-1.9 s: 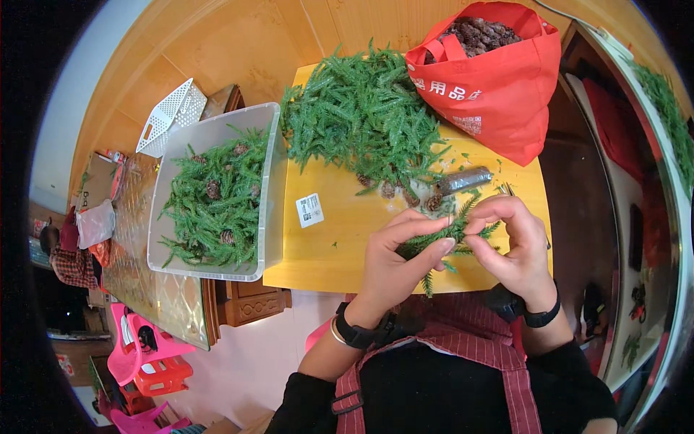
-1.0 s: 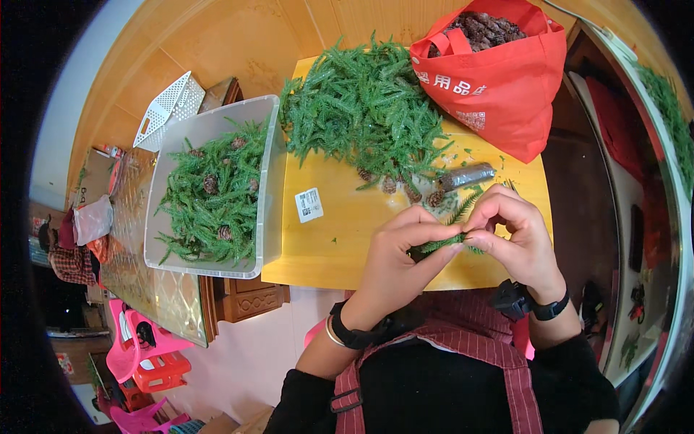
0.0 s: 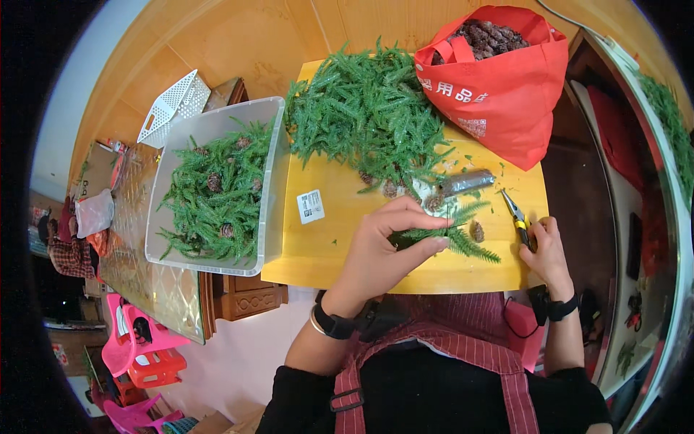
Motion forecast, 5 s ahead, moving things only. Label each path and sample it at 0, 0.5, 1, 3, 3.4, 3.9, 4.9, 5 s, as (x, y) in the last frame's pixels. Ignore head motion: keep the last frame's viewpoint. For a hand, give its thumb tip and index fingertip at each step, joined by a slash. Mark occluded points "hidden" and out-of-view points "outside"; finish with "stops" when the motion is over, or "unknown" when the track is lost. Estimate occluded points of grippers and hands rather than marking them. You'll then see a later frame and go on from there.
green pine sprig with wired pine cone: (447, 232) (451, 273) (447, 298) (441, 218) (438, 246) (438, 222) (440, 252) (440, 230)
yellow and black needle-nose pliers: (520, 222) (522, 255) (510, 263) (507, 231) (510, 235) (511, 225) (511, 238) (510, 229)
left hand: (440, 242)/(446, 220) (440, 281)/(454, 265) (435, 306)/(447, 289) (431, 221)/(433, 199) (433, 255)/(441, 238) (437, 240)/(445, 222) (435, 269)/(444, 251) (437, 253)/(443, 236)
right hand: (529, 245)/(535, 235) (535, 275)/(546, 267) (528, 270)/(540, 263) (522, 259)/(528, 251) (530, 247)/(538, 241) (529, 241)/(545, 242) (526, 251)/(541, 247) (527, 252)/(543, 250)

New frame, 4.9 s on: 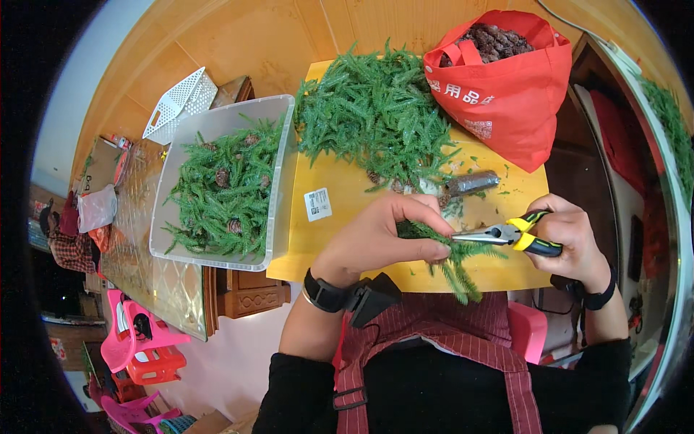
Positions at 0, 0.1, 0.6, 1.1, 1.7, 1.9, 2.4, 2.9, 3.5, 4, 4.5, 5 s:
green pine sprig with wired pine cone: (448, 247) (447, 226) (451, 248) (449, 241) (454, 265) (454, 278) (453, 230) (454, 283) (451, 253) (448, 230) (449, 209) (444, 212)
yellow and black needle-nose pliers: (515, 234) (514, 227) (515, 231) (513, 234) (515, 239) (514, 246) (513, 232) (514, 244) (511, 232) (508, 221) stops
left hand: (443, 264)/(452, 246) (445, 249)/(450, 232) (447, 249)/(456, 236) (447, 250)/(451, 239) (451, 263)/(457, 250) (451, 278)/(457, 265) (445, 230)/(450, 221) (453, 276)/(455, 269) (451, 253)/(452, 248) (441, 230)/(448, 221) (435, 218)/(439, 203) (432, 221)/(434, 204)
right hand: (529, 248)/(544, 244) (530, 250)/(546, 247) (529, 254)/(540, 244) (525, 254)/(541, 250) (527, 257)/(540, 249) (525, 258)/(541, 252) (526, 259)/(544, 254) (524, 254)/(540, 249) (525, 252)/(539, 249) (522, 250)/(530, 239) (525, 245)/(537, 238) (523, 239)/(539, 237)

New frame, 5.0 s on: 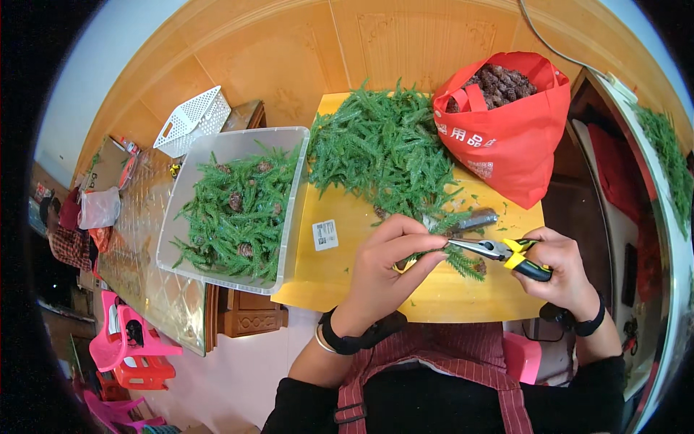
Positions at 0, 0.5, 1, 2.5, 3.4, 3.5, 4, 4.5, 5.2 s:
green pine sprig with wired pine cone: (447, 248) (452, 256) (457, 259) (437, 243) (439, 244) (440, 242) (443, 245) (445, 257) (446, 259)
yellow and black needle-nose pliers: (507, 253) (515, 269) (521, 283) (528, 262) (506, 245) (506, 246) (503, 245) (506, 253) (509, 247)
left hand: (435, 256)/(438, 242) (441, 270)/(448, 253) (448, 280)/(444, 274) (423, 253)/(428, 240) (436, 258)/(435, 244) (437, 257)/(436, 243) (436, 251)/(434, 240) (439, 257)/(439, 247) (444, 268)/(443, 246)
right hand: (518, 272)/(532, 270) (533, 289)/(552, 280) (544, 303)/(542, 299) (541, 306)/(534, 301) (527, 262)/(537, 252) (526, 262)/(538, 253) (526, 264)/(539, 259) (521, 272)/(536, 266) (522, 277)/(527, 262)

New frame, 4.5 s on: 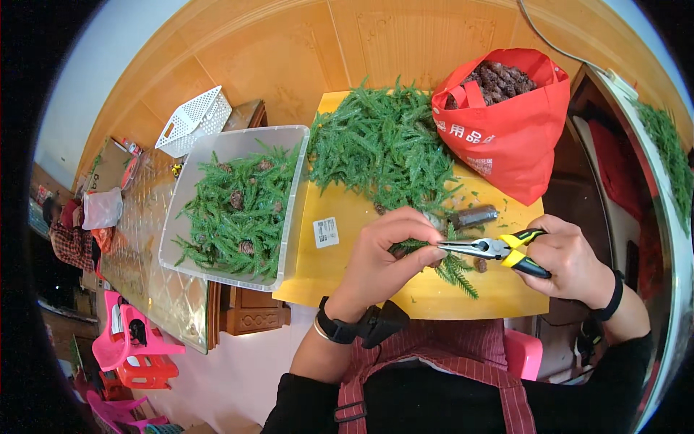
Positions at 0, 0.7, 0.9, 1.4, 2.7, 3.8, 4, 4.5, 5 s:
yellow and black needle-nose pliers: (504, 250) (508, 244) (504, 248) (506, 247) (521, 249) hidden hidden hidden hidden
right hand: (520, 269)/(535, 263) (521, 274)/(525, 259) (519, 274)/(525, 261) (515, 274)/(527, 263) (521, 285)/(529, 270) (431, 219)/(436, 156) (431, 216)/(437, 154) (437, 175)/(420, 144) (430, 153)/(426, 152)

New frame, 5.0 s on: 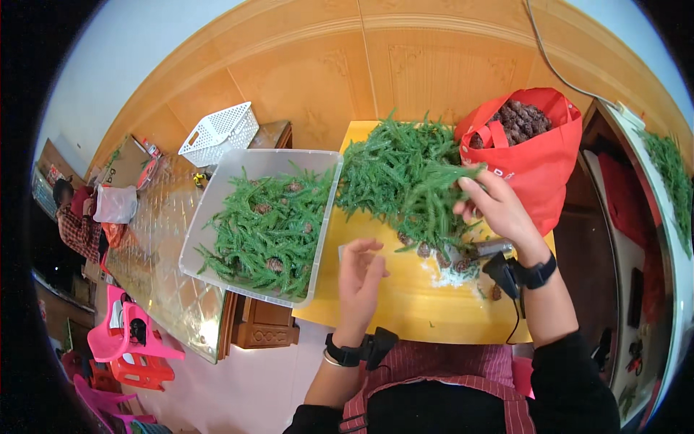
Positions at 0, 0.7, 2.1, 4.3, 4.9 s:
green artificial pine sprig: (439, 187) (432, 252) (455, 244) (455, 262) (458, 260)
left hand: (372, 257)/(374, 246) (426, 261)/(408, 217) (448, 274)/(441, 265) (457, 268)/(455, 244) (448, 267)/(445, 233)
right hand: (460, 187)/(455, 186) (449, 252)/(439, 250) (473, 254)/(473, 225) (465, 287)/(468, 239) (467, 281)/(473, 232)

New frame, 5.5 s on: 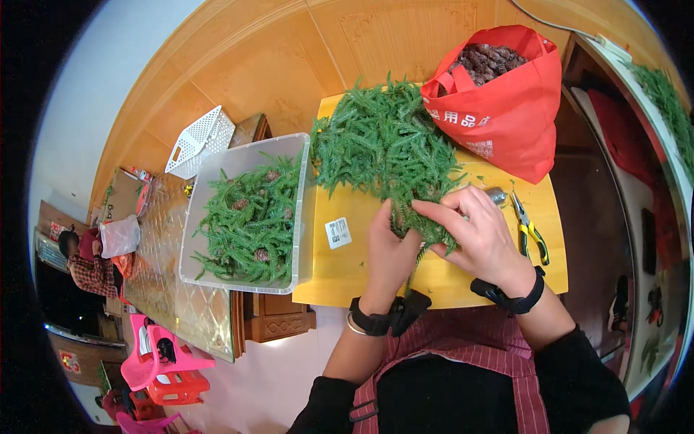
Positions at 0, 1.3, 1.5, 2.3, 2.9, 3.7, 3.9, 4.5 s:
green artificial pine sprig: (422, 225) (446, 218) (445, 214) (456, 212) (458, 222) (463, 225) (462, 228) (469, 259)
left hand: (419, 227)/(417, 202) (438, 219)/(432, 199) (429, 214)/(420, 202) (420, 189)/(425, 174) (452, 218)/(458, 204) (455, 225)/(455, 204) (455, 226)/(454, 212) (465, 256)/(471, 241)
right hand: (442, 246)/(424, 205) (468, 222)/(463, 202) (469, 209)/(468, 196) (482, 207)/(490, 161) (484, 212)/(456, 191) (482, 198)/(465, 181) (487, 200)/(469, 184) (509, 228)/(495, 226)

